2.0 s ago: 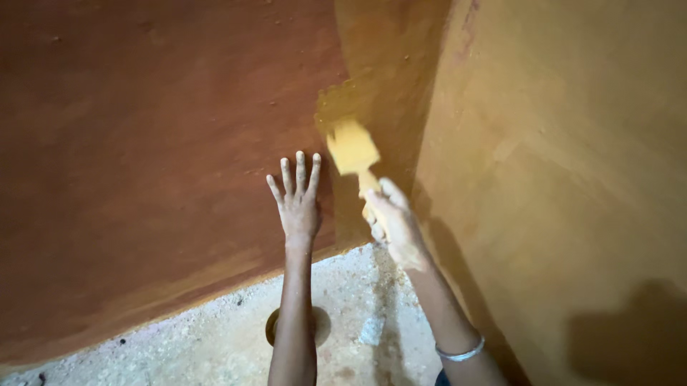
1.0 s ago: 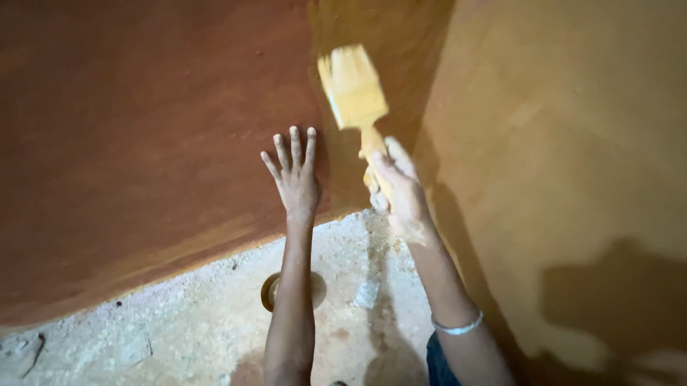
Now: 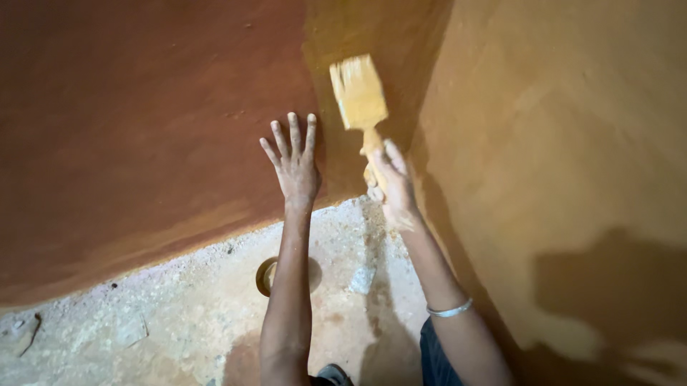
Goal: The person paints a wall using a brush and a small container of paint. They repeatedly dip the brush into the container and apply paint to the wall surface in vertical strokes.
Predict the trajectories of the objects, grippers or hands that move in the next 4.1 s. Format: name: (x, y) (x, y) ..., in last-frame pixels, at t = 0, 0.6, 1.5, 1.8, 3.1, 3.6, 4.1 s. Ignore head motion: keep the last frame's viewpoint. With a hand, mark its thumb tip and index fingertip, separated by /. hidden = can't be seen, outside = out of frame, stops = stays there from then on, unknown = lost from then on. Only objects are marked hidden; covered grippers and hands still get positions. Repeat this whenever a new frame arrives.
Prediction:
wide paintbrush coated in yellow paint: (364, 110) (352, 148) (347, 147) (350, 148) (350, 177) (355, 167) (361, 154)
left hand: (300, 162)/(310, 119) (294, 166)/(312, 120) (295, 162)/(312, 119) (294, 166)/(313, 120) (310, 202)/(317, 163) stops
right hand: (376, 153)/(366, 155) (361, 176)/(356, 181) (360, 181)/(356, 179) (358, 180)/(351, 180) (358, 200)/(357, 190) (362, 199)/(362, 187) (378, 190)/(379, 176)

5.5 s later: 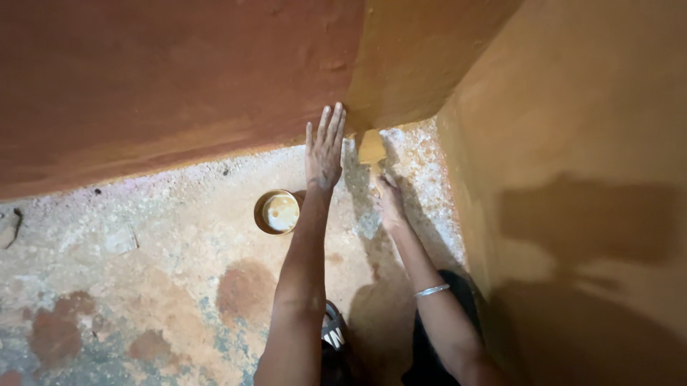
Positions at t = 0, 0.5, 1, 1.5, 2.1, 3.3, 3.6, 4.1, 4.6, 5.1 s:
wide paintbrush coated in yellow paint: (372, 154) (395, 89) (369, 142) (373, 125) (391, 116) (363, 148) (396, 115) (364, 140) (366, 161) (399, 92)
left hand: (329, 149)/(341, 110) (339, 145)/(344, 109) (329, 155)/(343, 118) (328, 155)/(342, 118) (327, 158)/(335, 119) (331, 157)/(338, 120) (329, 157)/(336, 119) (330, 155)/(336, 119) (331, 155)/(336, 120) (345, 133)/(351, 104)
right hand: (377, 175)/(375, 170) (403, 143)/(406, 120) (374, 158)/(371, 159) (380, 163)/(381, 150) (398, 163)/(402, 145) (367, 165)/(363, 161) (399, 163)/(402, 146) (373, 171)/(374, 160) (371, 179)/(369, 174) (404, 149)/(411, 129)

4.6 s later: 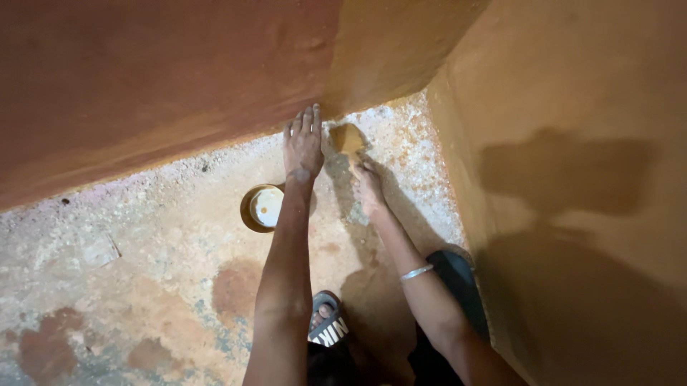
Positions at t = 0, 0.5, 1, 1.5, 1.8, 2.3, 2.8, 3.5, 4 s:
wide paintbrush coated in yellow paint: (350, 145) (376, 69) (385, 40) (370, 130) (383, 55) (377, 113) outside (388, 7) (373, 74)
left hand: (312, 142)/(314, 104) (323, 118)/(326, 86) (301, 58)/outside (309, 65)/(330, 6) (309, 72)/(325, 18) (310, 70)/(324, 16) (309, 32)/outside outside outside
right hand: (356, 164)/(355, 159) (386, 130)/(391, 108) (404, 110)/(397, 97) (374, 145)/(368, 141) (404, 106)/(394, 95) (387, 137)/(379, 130) (424, 27)/(400, 20) (406, 69)/(390, 66) (382, 119)/(378, 107)

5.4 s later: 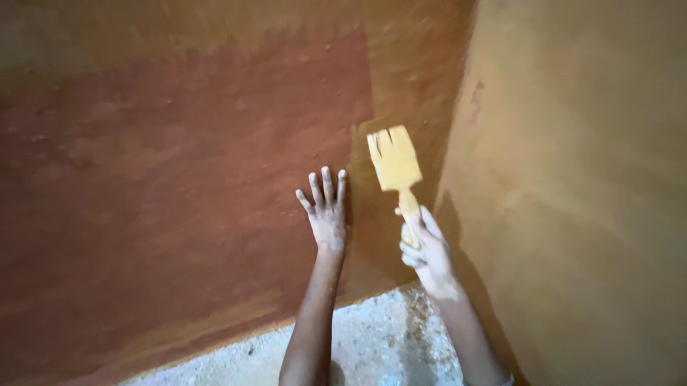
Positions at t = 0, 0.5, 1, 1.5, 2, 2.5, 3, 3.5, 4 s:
wide paintbrush coated in yellow paint: (399, 172) (373, 273) (373, 203) (365, 255) (365, 291) (372, 243) (394, 287) (352, 312) (377, 292)
left hand: (340, 216)/(341, 174) (336, 213)/(338, 174) (326, 261)/(331, 223) (326, 291)/(339, 257) (326, 290)/(340, 258) (323, 300)/(337, 268) (333, 309)/(343, 280) (328, 328)/(327, 299) (330, 329)/(327, 300)
right hand: (415, 225)/(403, 216) (388, 297)/(385, 300) (395, 252)/(387, 243) (383, 296)/(381, 286) (380, 325)/(376, 328) (399, 298)/(399, 286) (404, 326)/(406, 318) (371, 358)/(371, 339) (382, 333)/(390, 318)

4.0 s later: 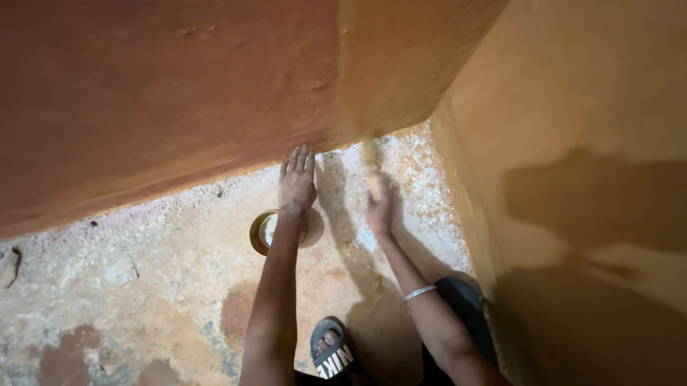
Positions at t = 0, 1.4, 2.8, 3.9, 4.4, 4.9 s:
wide paintbrush coated in yellow paint: (371, 163) (344, 211) (227, 263) (227, 263) (228, 282) (232, 254)
left hand: (312, 185)/(309, 154) (281, 200)/(281, 185) (257, 234)/(249, 228) (230, 184)/(224, 181) (237, 218)/(238, 215) (263, 225)/(248, 219)
right hand: (369, 190)/(379, 176) (369, 235)/(368, 225) (372, 293)/(380, 255) (308, 202)/(330, 193) (297, 243)/(303, 219) (294, 235)/(296, 235)

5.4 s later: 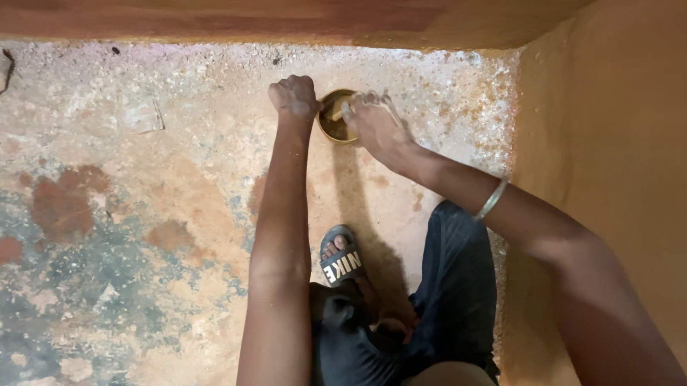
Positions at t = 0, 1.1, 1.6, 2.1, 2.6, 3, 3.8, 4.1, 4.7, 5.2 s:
wide paintbrush coated in yellow paint: (339, 110) (388, 144) (380, 127) (390, 125) (384, 140) (402, 127) (404, 129) (404, 141) (417, 133) (425, 130)
left hand: (323, 108)/(305, 95) (308, 101)/(301, 91) (320, 111)/(294, 92) (315, 110)/(290, 92) (317, 112)/(287, 89) (317, 111)/(286, 87) (317, 112)/(285, 89) (314, 106)/(285, 90) (311, 119)/(306, 100) (320, 108)/(318, 98)
right hand: (373, 129)/(350, 102) (422, 160)/(398, 144) (394, 151)/(389, 134) (409, 160)/(405, 146) (398, 158)/(392, 161) (412, 159)/(404, 152) (392, 161)/(393, 148) (394, 176)/(400, 158) (386, 166)/(395, 140) (396, 171)/(392, 141)

